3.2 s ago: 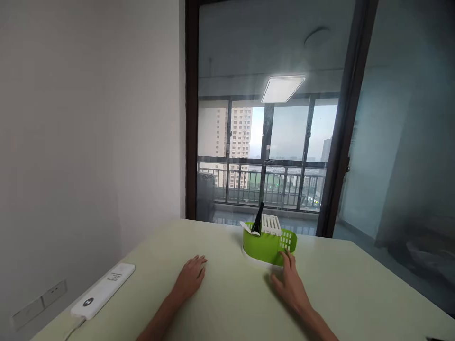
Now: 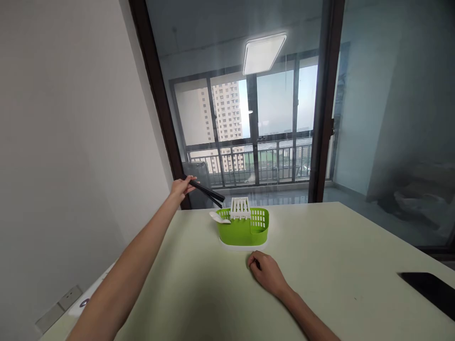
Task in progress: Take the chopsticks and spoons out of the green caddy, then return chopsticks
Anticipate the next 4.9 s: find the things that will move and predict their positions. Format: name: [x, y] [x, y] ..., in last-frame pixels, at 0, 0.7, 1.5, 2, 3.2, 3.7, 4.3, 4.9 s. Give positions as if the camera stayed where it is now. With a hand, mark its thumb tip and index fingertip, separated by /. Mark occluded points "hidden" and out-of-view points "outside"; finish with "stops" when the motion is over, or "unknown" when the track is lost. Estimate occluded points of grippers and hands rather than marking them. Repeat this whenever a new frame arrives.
bunch of black chopsticks: [206, 191] [158, 267] [158, 280] stops
bunch of white spoons: [219, 219] [219, 219] [219, 219] [219, 219] [226, 218] [223, 217] [216, 203] [187, 243]
left hand: [193, 175]/[193, 178] [177, 240]/[171, 241] [192, 243]/[186, 240] [215, 209]/[217, 211] [228, 221]/[228, 220] [225, 206]/[221, 207] [211, 190]/[207, 192] [187, 229]/[178, 239]

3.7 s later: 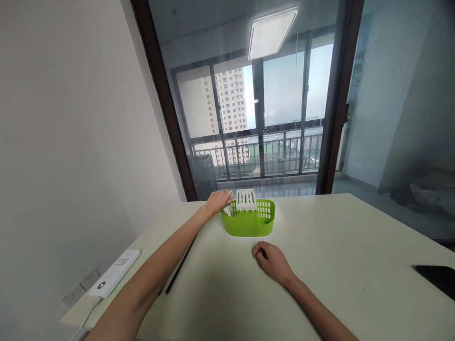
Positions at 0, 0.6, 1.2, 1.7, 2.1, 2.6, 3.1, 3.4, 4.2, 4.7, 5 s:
green plastic caddy: [248, 217] [248, 217] [248, 217] [248, 217] [248, 217] [248, 217] [248, 217] [248, 217] [242, 216] [202, 209] [197, 211]
bunch of white spoons: [227, 207] [221, 194] [193, 232] [200, 254] [203, 257] [204, 256] [203, 256] [198, 260] stops
left hand: [229, 197]/[226, 198] [215, 180]/[212, 183] [192, 219]/[184, 228] [204, 238]/[194, 242] [206, 241]/[199, 245] [209, 239]/[203, 244] [211, 238]/[203, 240] [214, 228]/[205, 228] [247, 205]/[246, 195] [198, 199]/[200, 190] [204, 210]/[205, 199]

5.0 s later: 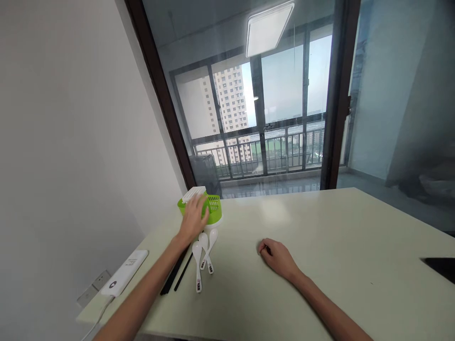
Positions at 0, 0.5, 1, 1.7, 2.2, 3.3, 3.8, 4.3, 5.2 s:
bunch of black chopsticks: [177, 268] [177, 268] [177, 268] [177, 268] [179, 258] [179, 246] [172, 243] [231, 228] [249, 233]
left hand: [208, 209]/[209, 198] [229, 278]/[229, 284] [230, 280]/[231, 285] [175, 275]/[167, 264] [183, 270]/[168, 258] [173, 259]/[174, 255] [168, 254]/[168, 257] [245, 233]/[239, 244] [259, 249]/[260, 252]
right hand: [265, 251]/[261, 254] [265, 250]/[260, 254] [277, 281]/[269, 282] [282, 289]/[278, 290] [282, 290]/[278, 292] [282, 289]/[277, 290] [281, 289]/[277, 290] [245, 238]/[250, 212] [241, 213]/[243, 229]

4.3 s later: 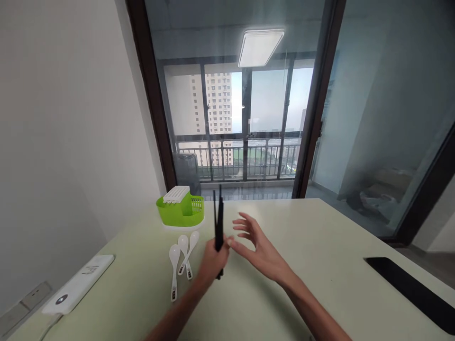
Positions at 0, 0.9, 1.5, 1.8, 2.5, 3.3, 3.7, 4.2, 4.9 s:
bunch of black chopsticks: [219, 232] [232, 238] [237, 259] [240, 266] [255, 265] stops
bunch of white spoons: [183, 259] [183, 259] [183, 259] [183, 259] [184, 263] [184, 257] [201, 253] [258, 248] [260, 245]
left hand: [231, 237]/[223, 249] [241, 254]/[241, 257] [244, 291]/[241, 264] [228, 289]/[226, 264] [191, 246]/[178, 258] [192, 256]/[191, 254] [207, 257]/[210, 253] [258, 262]/[259, 248] [266, 263]/[262, 240]
right hand: [233, 243]/[238, 216] [227, 217]/[227, 234] [233, 239]/[236, 237] [240, 244]/[242, 237] [271, 280]/[267, 276] [270, 281]/[266, 278] [267, 274]/[263, 273] [257, 232]/[253, 226] [259, 233]/[252, 230]

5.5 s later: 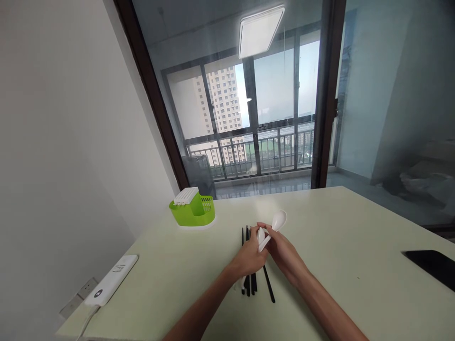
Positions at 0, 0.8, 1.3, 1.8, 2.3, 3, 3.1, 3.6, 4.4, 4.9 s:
green plastic caddy: [193, 210] [193, 210] [193, 210] [193, 210] [193, 210] [193, 210] [192, 210] [210, 207] [251, 201] [251, 203]
bunch of white spoons: [269, 236] [265, 226] [269, 230] [290, 237] [290, 246] [284, 247] [284, 247] [292, 256] stops
right hand: [267, 225]/[258, 225] [270, 224]/[267, 233] [268, 223]/[267, 234] [278, 235]/[287, 241] [291, 246]/[295, 255] [291, 253]/[291, 255] [292, 254]/[291, 255] [323, 263]/[321, 252] [334, 267]/[331, 262] [335, 269]/[333, 265]

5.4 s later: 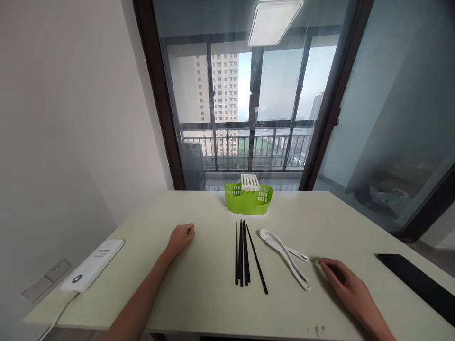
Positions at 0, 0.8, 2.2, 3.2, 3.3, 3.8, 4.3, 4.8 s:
right hand: [322, 266]/[320, 263] [323, 265]/[320, 263] [269, 216]/[261, 204] [259, 264]/[256, 262] [259, 269]/[259, 275] [266, 271]/[272, 285] [265, 272]/[277, 287] [263, 272]/[277, 288]

